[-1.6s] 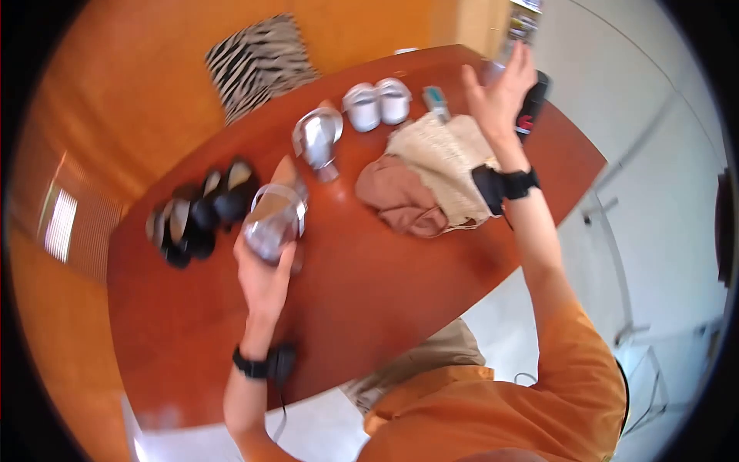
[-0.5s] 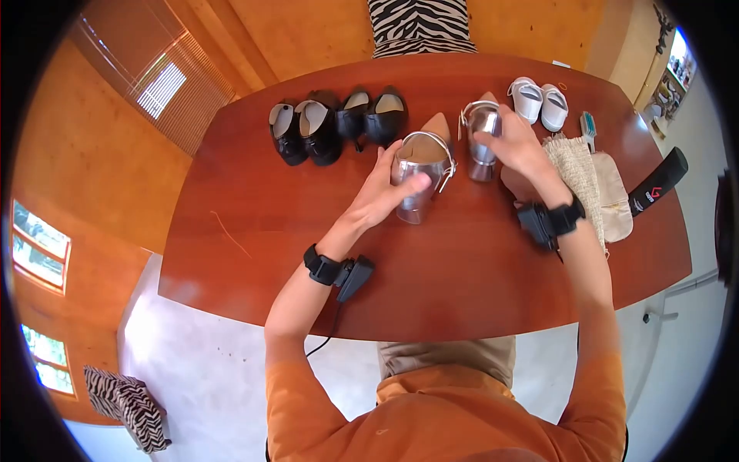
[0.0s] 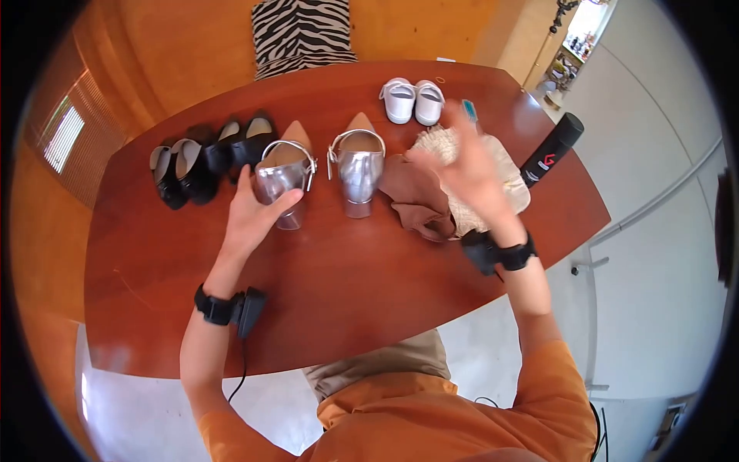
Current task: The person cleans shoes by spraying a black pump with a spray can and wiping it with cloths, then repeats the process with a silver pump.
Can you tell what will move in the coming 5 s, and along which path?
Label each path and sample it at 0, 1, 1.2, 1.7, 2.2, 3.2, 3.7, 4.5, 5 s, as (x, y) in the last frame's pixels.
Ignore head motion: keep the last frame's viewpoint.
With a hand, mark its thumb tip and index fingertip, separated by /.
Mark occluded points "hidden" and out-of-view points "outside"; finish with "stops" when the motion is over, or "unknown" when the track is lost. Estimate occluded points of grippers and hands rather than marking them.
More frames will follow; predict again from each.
silver block-heel pump: (358, 162) (358, 162) (358, 162) (358, 162) (358, 162) (358, 162) (358, 162) (344, 158) (340, 167)
black spray can: (547, 154) (479, 193) (446, 193) (491, 184) (479, 189) (552, 175) (576, 174) (431, 211) (436, 211)
black spray can cap: (568, 127) (480, 123) (423, 69) (379, 256) (366, 266) (474, 264) (529, 239) stops
left hand: (295, 193)/(262, 166) (517, 171)/(507, 91) (480, 102)/(439, 35) (395, 275)/(379, 225) (368, 286)/(361, 243) (471, 278)/(470, 244) (523, 252)/(523, 223) (347, 162)/(336, 167) (329, 175)/(326, 177)
right hand: (428, 146)/(452, 112) (480, 204)/(481, 153) (447, 221)/(449, 174) (474, 194)/(514, 123) (464, 190)/(500, 116) (548, 165)/(594, 110) (569, 165)/(608, 109) (424, 218)/(423, 143) (427, 213)/(426, 140)

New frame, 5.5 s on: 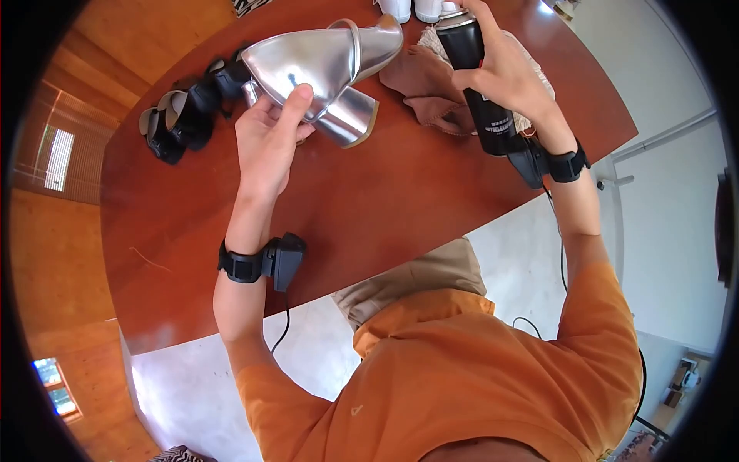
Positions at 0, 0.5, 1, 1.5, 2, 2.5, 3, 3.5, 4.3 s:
silver block-heel pump: (252, 92) (252, 92) (252, 92) (252, 92) (252, 92) (277, 91) (266, 103) (241, 122) (239, 114)
silver block-heel pump: (318, 72) (341, 97) (378, 102) (367, 82) (340, 60) (364, 48) stops
black spray can: (477, 79) (489, 58) (463, 72) (453, 102) (472, 101) (432, 102) (388, 109) (393, 84) (343, 125)
left hand: (303, 85)/(304, 87) (342, 152)/(310, 92) (346, 164)/(355, 91) (364, 126)/(349, 63) (362, 75)/(327, 76) (285, 103)/(245, 81) (245, 106)/(251, 108) (222, 163)/(212, 142) (256, 148)/(228, 110)
right hand: (461, 77)/(452, 4) (472, 51)/outside (453, 80)/outside (460, 124)/(411, 29) (464, 103)/(441, 11) (424, 112)/(398, 16) (388, 126)/(347, 47) (386, 91)/(352, 12) (371, 159)/(279, 64)

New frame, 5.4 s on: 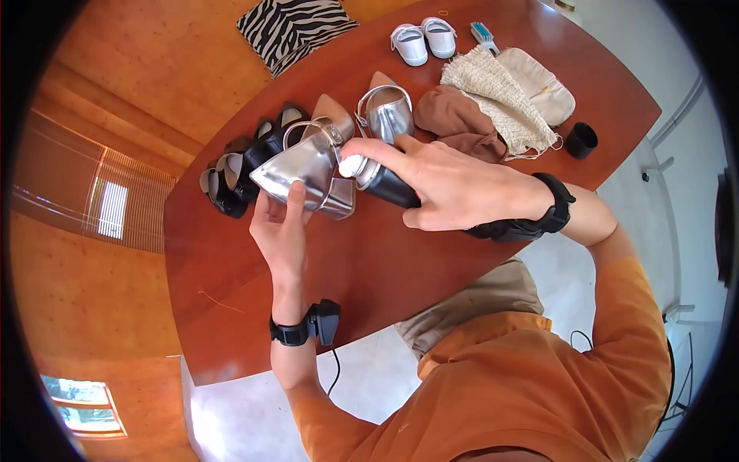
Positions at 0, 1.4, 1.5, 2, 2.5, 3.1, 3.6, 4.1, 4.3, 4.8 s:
silver block-heel pump: (306, 165) (329, 146) stops
silver block-heel pump: (387, 112) (387, 112) (387, 112) (387, 112) (387, 112) (387, 112) (380, 126) (368, 160) (337, 155) (395, 183)
black spray can: (395, 187) (600, 54) (599, 58) (596, 62) stops
beige polishing pad: (539, 85) (539, 85) (539, 85) (539, 85) (535, 78) (505, 15) (472, 91) (406, 122) (392, 151) (429, 118)
left hand: (293, 182)/(287, 173) (332, 169)/(302, 156) (333, 165)/(302, 153) (333, 177)/(284, 158) (412, 151)/(352, 125) (429, 163)/(367, 142) (387, 137)/(365, 135) (340, 165)/(354, 164) (328, 168)/(350, 169) (371, 228)/(360, 186)
right hand: (417, 208)/(353, 148) (587, 37)/(623, 23) (588, 43)/(623, 32) (590, 42)/(627, 37) (509, 75)/(512, 64) (506, 19)/(517, 24) (483, 80)/(483, 76) (418, 162)/(381, 125) (412, 182)/(369, 151) (442, 137)/(415, 107)

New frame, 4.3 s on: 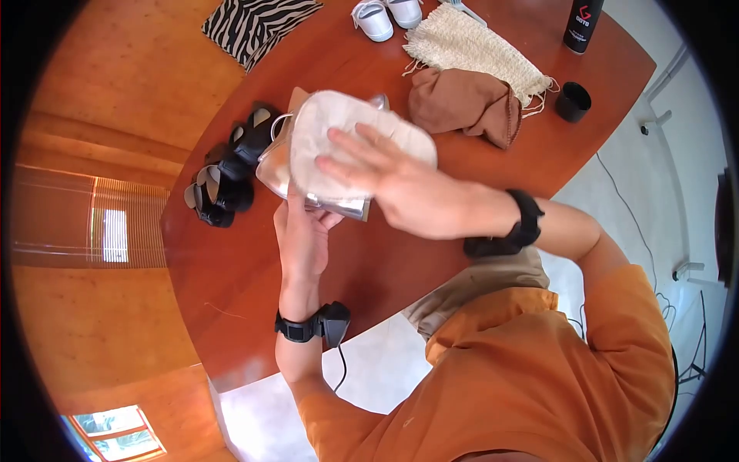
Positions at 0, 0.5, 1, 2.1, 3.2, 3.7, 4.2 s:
silver block-heel pump: (283, 171) (352, 190) (377, 205) (367, 218) (317, 177) (368, 181) (369, 180)
beige polishing pad: (356, 144) (397, 98) (415, 108) (375, 146) (387, 137) (431, 99) (392, 74)
left hand: (289, 176)/(318, 169) (346, 230)/(329, 186) (358, 258)/(354, 194) (348, 200)/(330, 170) (318, 179)/(324, 171) (373, 216)/(341, 188) (367, 218)/(337, 194)
right hand: (382, 174)/(328, 152) (414, 117)/(380, 88) (425, 134)/(375, 119) (388, 220)/(337, 204) (408, 190)/(363, 152) (418, 124)/(387, 96) (396, 88)/(383, 48)

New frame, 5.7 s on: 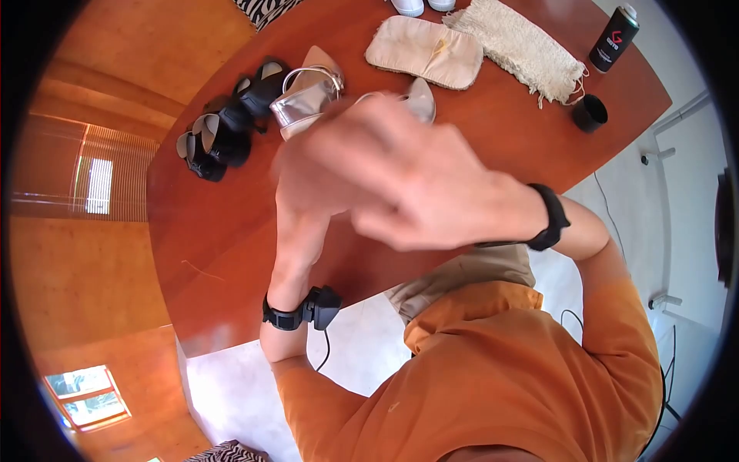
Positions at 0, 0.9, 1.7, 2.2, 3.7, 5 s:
silver block-heel pump: (416, 106) (402, 174) (399, 229) (384, 160) (402, 79) (358, 119)
brown cloth: (329, 162) (444, 91) (380, 188) (464, 56) (462, 77) (462, 77)
cream knitted cloth: (517, 47) (517, 47) (517, 47) (517, 47) (343, 144) (425, 13)
left hand: (339, 172)/(326, 158) (377, 223)/(385, 172) (374, 225)/(371, 169) (371, 215)/(332, 163) (325, 138)/(350, 127) (290, 163)/(328, 142)
right hand: (363, 188)/(328, 131) (434, 91)/(428, 68) (424, 193)/(381, 182) (444, 71)/(443, 35) (428, 159)/(341, 144) (458, 81)/(404, 20)

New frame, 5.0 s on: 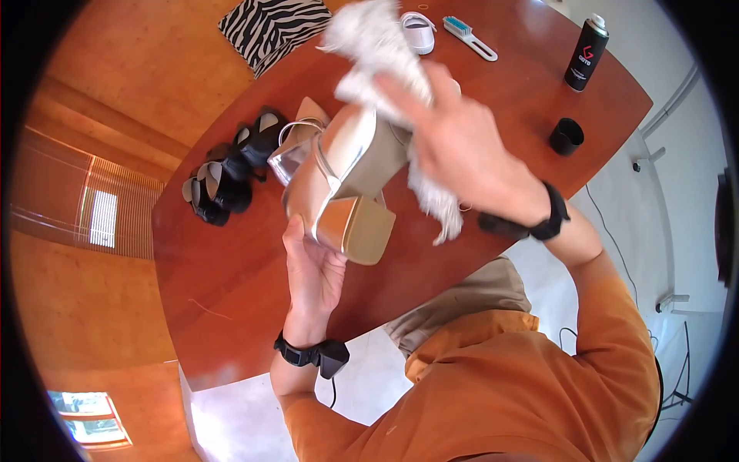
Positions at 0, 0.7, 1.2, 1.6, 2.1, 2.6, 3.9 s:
silver block-heel pump: (297, 141) (297, 141) (297, 141) (297, 141) (299, 158) (292, 159) (289, 209)
silver block-heel pump: (344, 173) (318, 79) (330, 70) (326, 74) (321, 88) stops
beige polishing pad: (402, 87) (402, 87) (402, 87) (402, 87) (402, 87) (399, 105) (305, 126)
cream knitted cloth: (387, 81) (498, 75) (489, 92) (490, 92) (488, 98) (499, 96) (499, 96)
left hand: (287, 214)/(320, 193) (341, 93)/(290, 87) (354, 84)/(310, 73) (355, 91)/(302, 81) (310, 167)/(258, 159) (308, 165)/(278, 160) (272, 209)/(291, 196)
right hand: (428, 132)/(375, 83) (493, 70)/(490, 47) (487, 84)/(480, 62) (486, 85)/(477, 62) (473, 82)/(476, 56) (414, 138)/(422, 127) (363, 127)/(337, 100)

